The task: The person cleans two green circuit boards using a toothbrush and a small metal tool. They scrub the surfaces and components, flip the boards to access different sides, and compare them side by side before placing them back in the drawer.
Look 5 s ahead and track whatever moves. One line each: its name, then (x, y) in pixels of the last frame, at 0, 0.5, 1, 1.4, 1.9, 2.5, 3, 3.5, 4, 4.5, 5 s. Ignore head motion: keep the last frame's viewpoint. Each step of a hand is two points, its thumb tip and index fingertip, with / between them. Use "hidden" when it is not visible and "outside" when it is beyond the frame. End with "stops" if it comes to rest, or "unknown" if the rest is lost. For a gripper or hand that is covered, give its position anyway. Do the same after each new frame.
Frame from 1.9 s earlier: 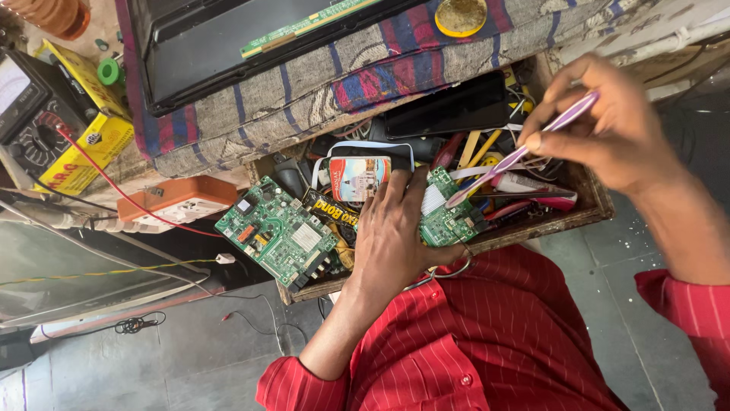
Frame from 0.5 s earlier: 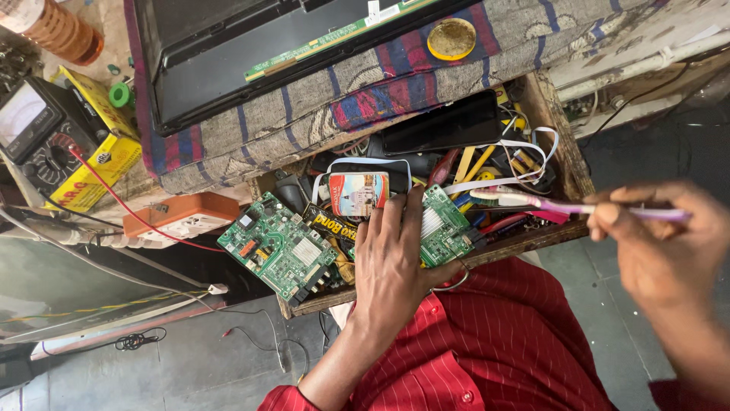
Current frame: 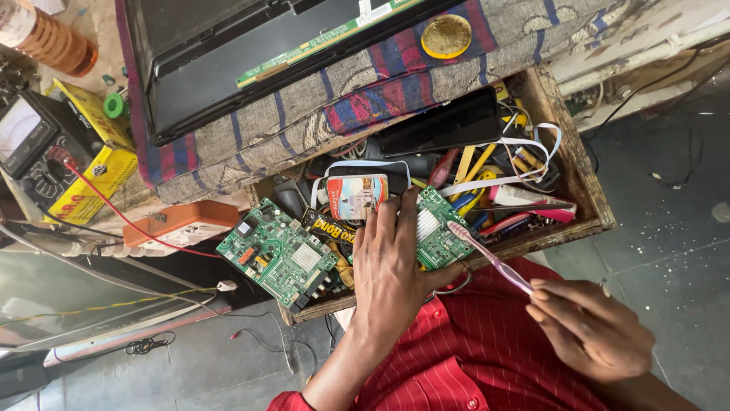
pink and white toothbrush: (500, 265) (493, 263) (499, 265) (678, 173) (579, 117) (562, 121) (568, 127) (576, 219) (550, 224) (558, 223) (558, 223)
metal tweezers: hidden hidden hidden hidden hidden hidden hidden hidden hidden (541, 200) (653, 179)
green circuit board with ribbed heatsink: (435, 232) (432, 230) (435, 233) (487, 208) (505, 185) (494, 188) (489, 200) (462, 215) stops
left hand: (457, 272)/(407, 190) (454, 269)/(406, 190) (457, 274)/(408, 190) (517, 253)/(452, 155) (533, 217)/(466, 135) (530, 215)/(455, 146) (524, 220)/(447, 151) (495, 246)/(432, 172) (504, 233)/(429, 172) (502, 236)/(426, 176) (497, 236)/(427, 175)
right hand: (535, 306)/(543, 291) (526, 308)/(536, 290) (537, 305)/(544, 288) (695, 258)/(692, 230) (565, 191)/(576, 166) (556, 188)/(562, 165) (567, 198)/(574, 170) (565, 243)/(550, 233) (556, 249)/(552, 232) (582, 217)/(564, 192) (694, 180)/(676, 177)

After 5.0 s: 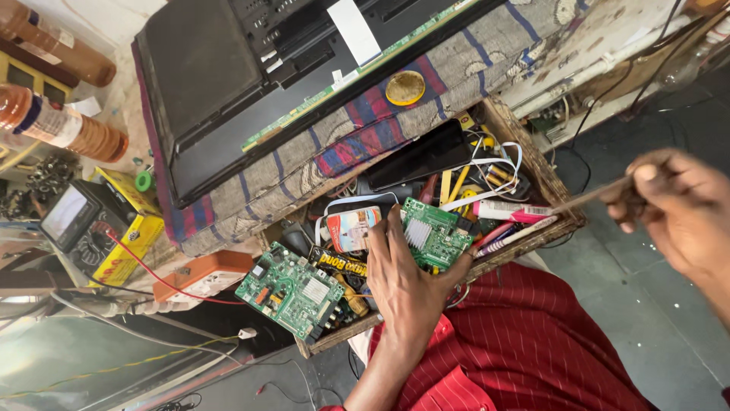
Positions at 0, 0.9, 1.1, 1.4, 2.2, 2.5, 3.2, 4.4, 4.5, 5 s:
metal tweezers: (605, 190) (510, 373) (525, 330) (534, 260) (523, 246) (520, 248) (517, 246) (510, 253) stops
green circuit board with ribbed heatsink: (430, 235) (434, 238) (434, 239) (433, 238) (442, 240) stops
left hand: (466, 256)/(393, 209) (469, 256)/(397, 209) (470, 256)/(396, 210) (469, 255)/(397, 208) (471, 262)/(408, 210) stops
right hand: (639, 186)/(624, 185) (554, 376)/(522, 369) (533, 361)/(523, 351) (520, 284)/(508, 260) (483, 245)/(489, 231) (482, 245)/(485, 232) (477, 244)/(489, 228) (473, 249)/(478, 235) stops

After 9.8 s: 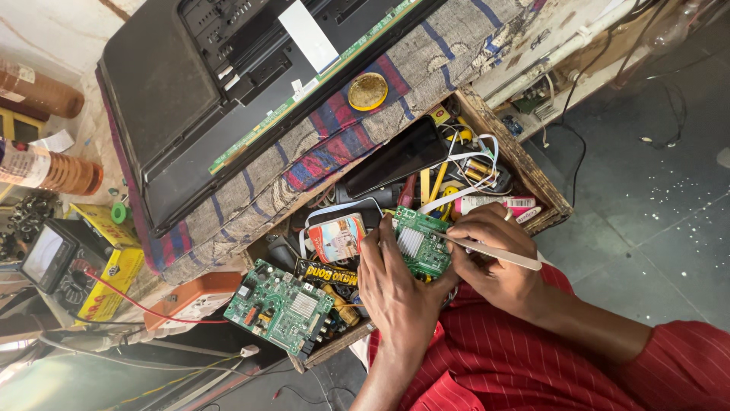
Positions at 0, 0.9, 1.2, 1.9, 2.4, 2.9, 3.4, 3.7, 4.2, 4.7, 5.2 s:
metal tweezers: (489, 250) (480, 247) (479, 244) (478, 242) (479, 241) (493, 234) (479, 230) (478, 232) (479, 230) stops
right hand: (448, 247)/(450, 230) (447, 245)/(455, 224) (449, 242)/(455, 220) (447, 243)/(453, 219) (446, 244)/(453, 218) (455, 242)/(463, 221) (451, 244)/(457, 214) (449, 247)/(457, 226) stops

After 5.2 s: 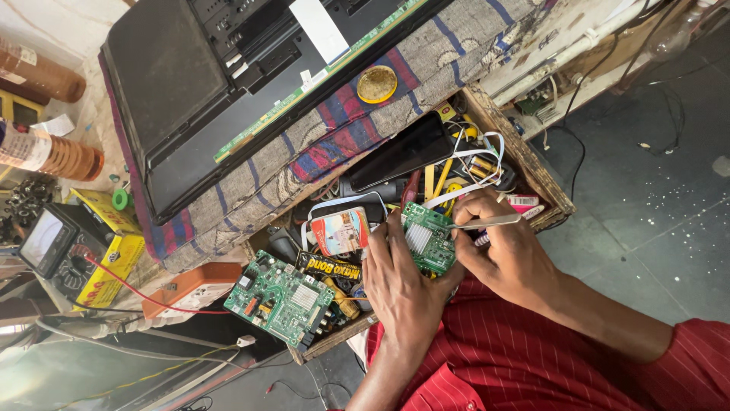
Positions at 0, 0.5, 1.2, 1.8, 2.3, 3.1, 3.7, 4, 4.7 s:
metal tweezers: (485, 223) (483, 228) (483, 222) (481, 224) (482, 224) (481, 225) (481, 223) (479, 229) (504, 252)
right hand: (456, 239)/(462, 217) (454, 242)/(459, 219) (455, 240)/(459, 220) (454, 241)/(457, 223) (455, 240)/(459, 221) (454, 239)/(458, 219) (455, 242)/(458, 223) (455, 242)/(458, 225) (467, 247)/(481, 237)

